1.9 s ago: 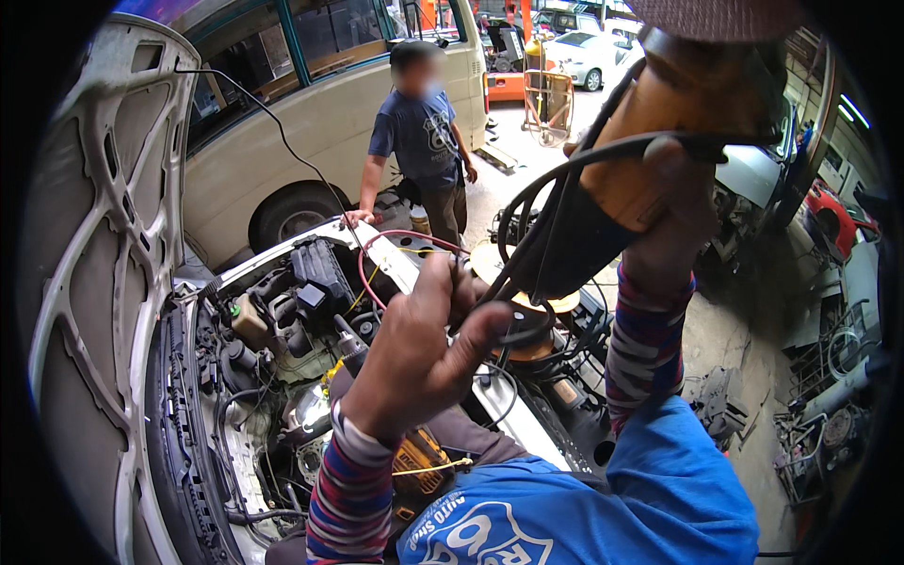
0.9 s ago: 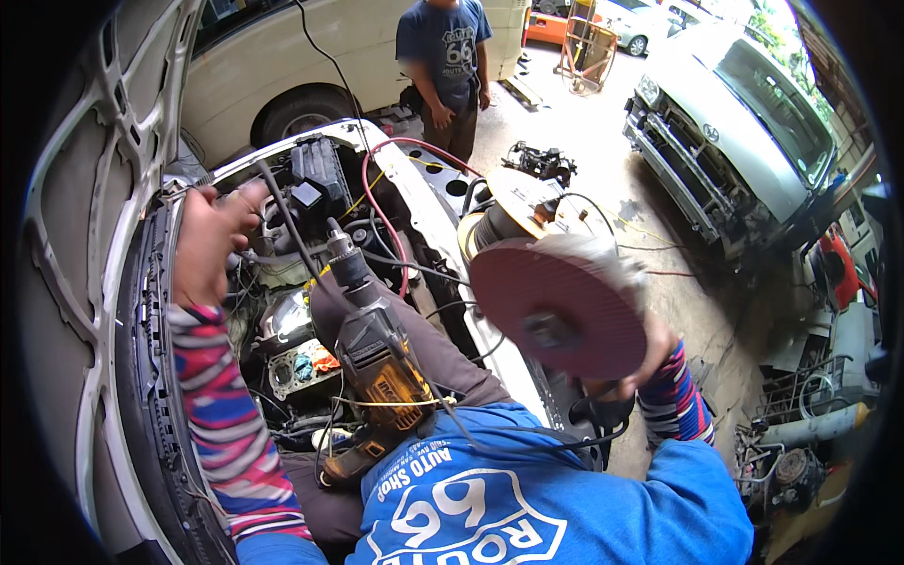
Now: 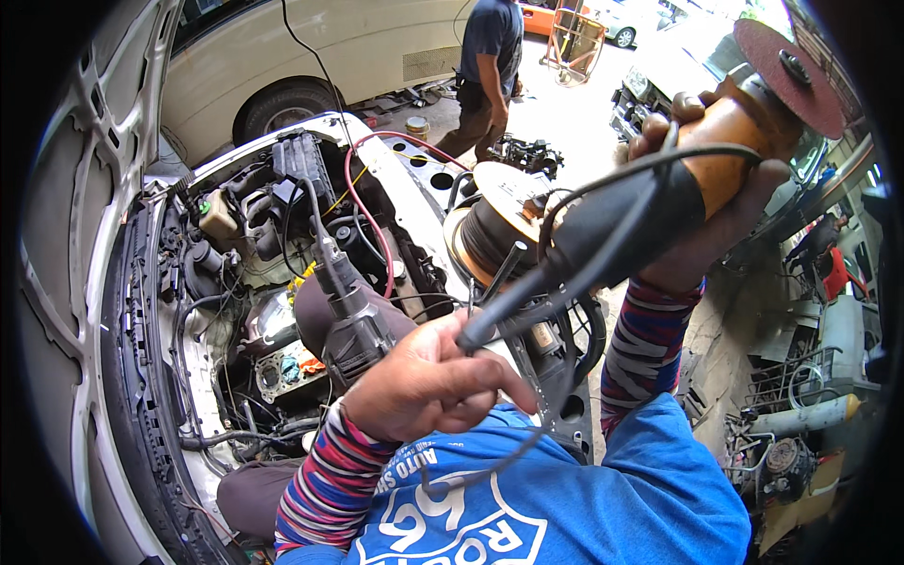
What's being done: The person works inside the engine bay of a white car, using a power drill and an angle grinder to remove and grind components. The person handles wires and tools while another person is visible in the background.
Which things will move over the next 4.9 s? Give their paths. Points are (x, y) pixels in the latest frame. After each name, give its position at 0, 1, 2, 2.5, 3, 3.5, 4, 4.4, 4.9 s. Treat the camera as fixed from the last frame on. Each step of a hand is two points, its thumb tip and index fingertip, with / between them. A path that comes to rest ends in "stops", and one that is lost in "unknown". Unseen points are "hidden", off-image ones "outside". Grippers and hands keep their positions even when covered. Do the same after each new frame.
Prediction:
orange angle grinder with red disc: (699, 177) (475, 282) (302, 249) (143, 345) (142, 354) (163, 380) (161, 384) (169, 383) (172, 382)
black grinder cord with plug: (530, 290) hidden hidden (432, 308) (429, 313) (508, 278) (511, 335) (473, 308) (571, 212)
right hand: (788, 187)/(697, 92) (497, 344)/(462, 281) (305, 153)/(301, 96) (471, 335)/(459, 329) (444, 320)/(444, 315) (604, 222)/(593, 227) (621, 301)/(624, 305) (468, 318)/(492, 300) (572, 224)/(581, 210)

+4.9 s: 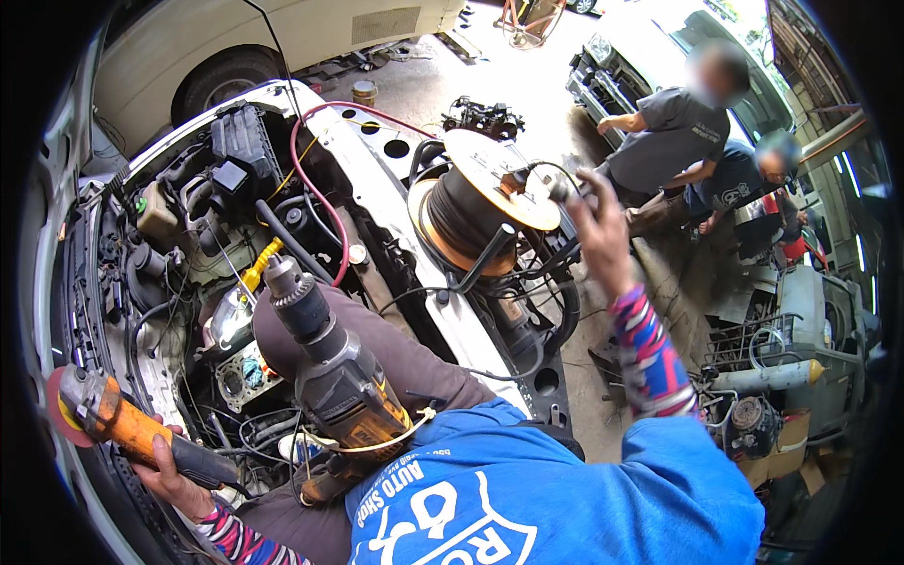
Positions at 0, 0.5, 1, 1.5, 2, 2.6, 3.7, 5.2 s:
orange angle grinder with red disc: (137, 431) (147, 431) (149, 430) (151, 425) (155, 425) (155, 429) (161, 420) (163, 417)
black grinder cord with plug: (561, 191) (492, 147) (488, 148) (491, 148) (491, 147) (489, 157) (486, 145) (488, 149)
left hand: (154, 437)/(136, 420) (166, 437)/(140, 421) (166, 434)/(144, 421) (171, 432)/(146, 418) (174, 435)/(152, 418) (173, 439)/(153, 421) (179, 432)/(162, 416) (184, 431)/(163, 415)
right hand: (563, 205)/(570, 188) (492, 148)/(491, 143) (492, 147)/(483, 142) (494, 146)/(486, 143) (494, 144)/(482, 141) (493, 157)/(489, 154) (490, 144)/(475, 143) (480, 149)/(481, 148)

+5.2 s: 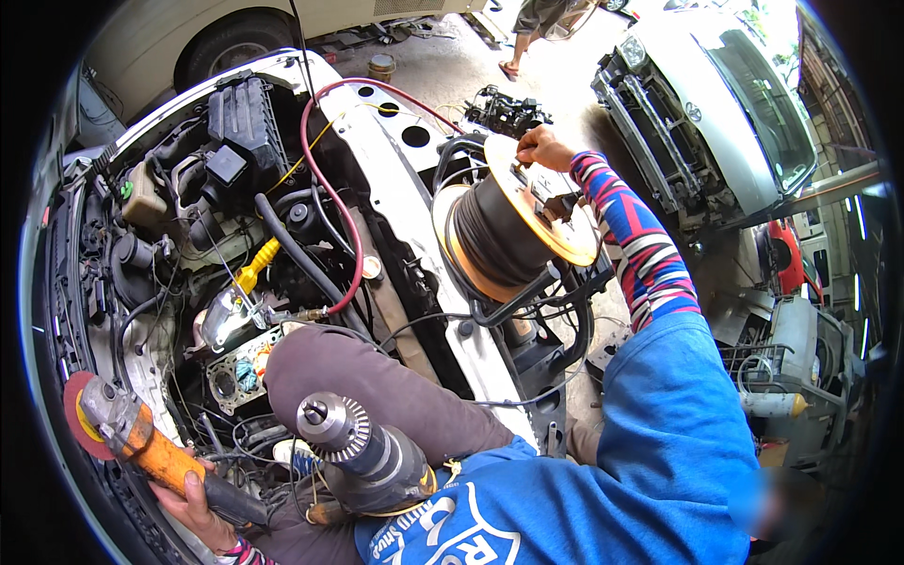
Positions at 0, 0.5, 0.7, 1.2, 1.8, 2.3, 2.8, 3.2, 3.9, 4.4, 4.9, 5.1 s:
black grinder cord with plug: (524, 157) (523, 171) (524, 167) (532, 155) (530, 165) (526, 163) (528, 157) (555, 155) (569, 195) (566, 222) (565, 211) (558, 233)
left hand: (187, 475)/(160, 448) (189, 470)/(165, 451) (191, 466)/(161, 446) (184, 475)/(158, 450) (187, 475)/(159, 445) (188, 477)/(162, 450) (193, 480)/(163, 449) (189, 476)/(164, 444) (189, 485)/(153, 447) (189, 486)/(155, 447) (194, 490)/(168, 454) (194, 490)/(179, 460)
right hand: (516, 156)/(515, 154) (522, 164)/(521, 163) (523, 164)/(525, 163) (527, 148)/(530, 148) (524, 159)/(539, 163) (523, 154)/(536, 154) (522, 154)/(532, 153) (558, 155)/(546, 146) (570, 195)/(559, 193) (575, 215)/(559, 227) (553, 208)/(551, 205) (543, 243)/(547, 229)

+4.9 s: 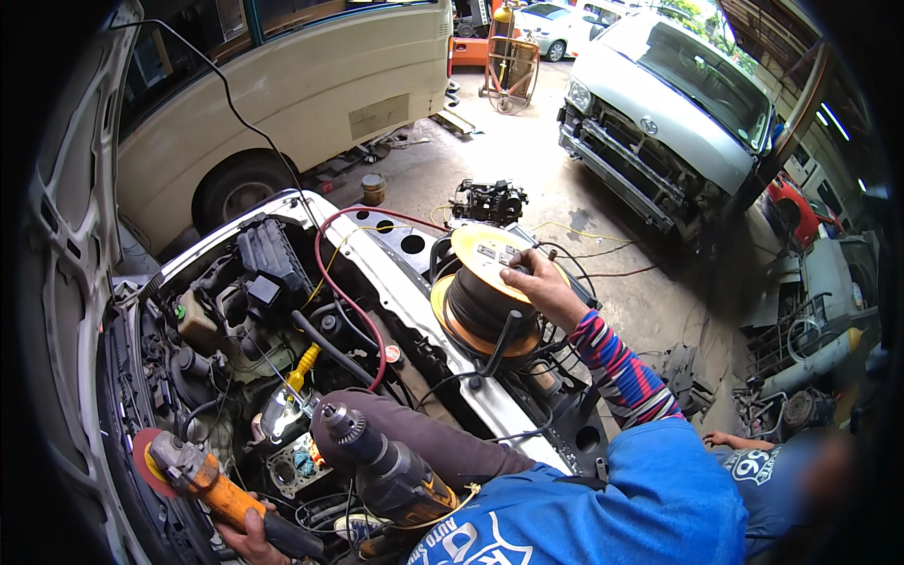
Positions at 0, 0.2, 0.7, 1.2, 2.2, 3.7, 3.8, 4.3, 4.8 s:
black grinder cord with plug: (517, 266) (518, 284) (522, 265) (500, 237) (494, 234) (568, 259) (558, 258) (551, 262) (544, 254)
right hand: (504, 267)/(508, 266) (505, 296)/(511, 285) (519, 263)/(534, 255) (501, 251)/(505, 238) (491, 239)/(500, 232) (570, 259)/(572, 251) (560, 264)/(560, 257) (554, 260)/(552, 256) (547, 257)/(544, 251)

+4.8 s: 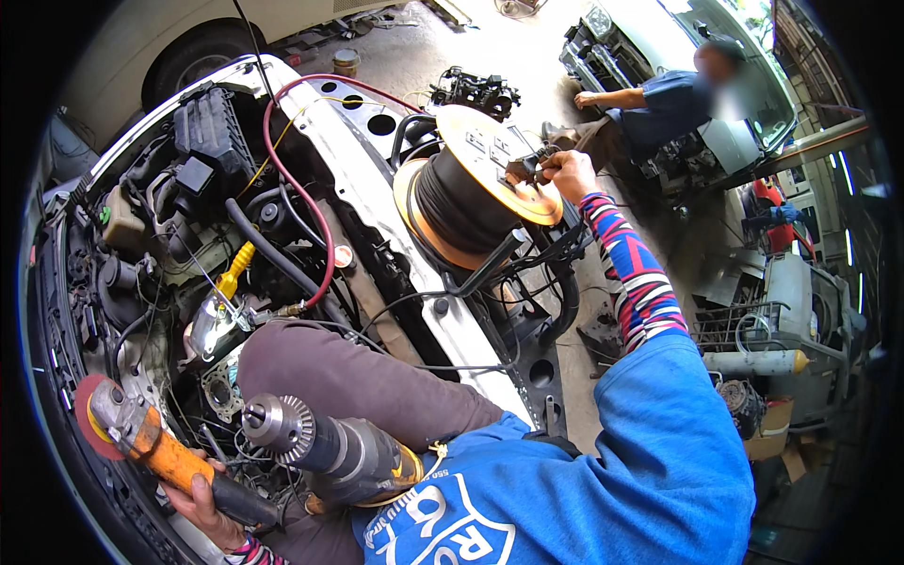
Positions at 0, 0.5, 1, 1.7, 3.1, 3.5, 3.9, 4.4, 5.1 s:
orange angle grinder with red disc: (169, 456) (171, 452) (174, 446) (178, 443) (178, 436) (191, 436) (208, 469) (223, 518) (250, 472)
yellow and black power drill: (353, 460) (353, 460) (353, 460) (353, 460) (353, 460) (353, 460) (349, 447) (456, 370) (480, 345)
black grinder cord with plug: (544, 167) (545, 163) (541, 163) (535, 169) (536, 189) (551, 182) (546, 191) stops
left hand: (194, 478)/(168, 446) (196, 474)/(169, 441) (196, 467)/(171, 436) (198, 465)/(177, 434) (198, 459)/(177, 429) (224, 450)/(198, 446) (243, 477)/(221, 474) (258, 537)/(234, 514) (301, 496)/(261, 500)
right hand: (545, 170)/(542, 163) (542, 161)/(538, 161) (540, 159)/(535, 160) (540, 165)/(540, 167) (543, 189)/(540, 165) (557, 184)/(559, 161) (342, 488)/(355, 351) (444, 303)/(443, 280) (434, 268)/(440, 264)

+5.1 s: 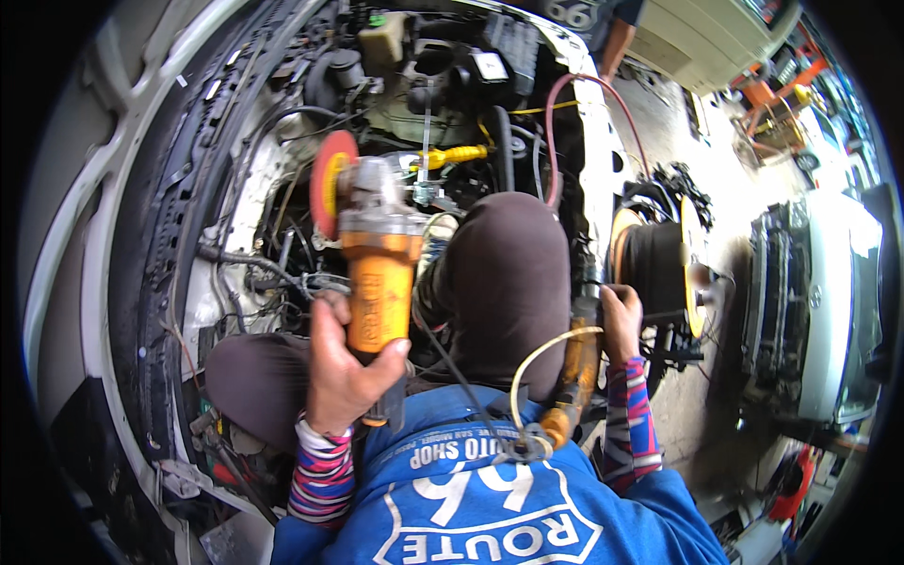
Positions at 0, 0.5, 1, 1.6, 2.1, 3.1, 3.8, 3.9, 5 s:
orange angle grinder with red disc: (379, 282) (382, 284) (389, 273) (396, 288) (393, 277) (424, 307) (417, 293) stops
yellow and black power drill: (579, 367) (591, 346) stops
small metal drill bit: hidden hidden hidden hidden (277, 253) (324, 171) (392, 152) stops
left hand: (404, 340)/(353, 312) (412, 331)/(359, 320) (433, 371)/(367, 316) (408, 392)/(379, 369) (268, 283)/(267, 280) (299, 189)/(308, 178) (367, 149)/(364, 145) (369, 148)/(366, 144) (372, 142)/(373, 138)
right hand: (603, 286)/(605, 288) (560, 280)/(571, 247) (380, 251)/(365, 261) (390, 260)/(374, 281) (382, 265)/(376, 255) (403, 305)/(408, 271) (400, 285)/(394, 266) stops

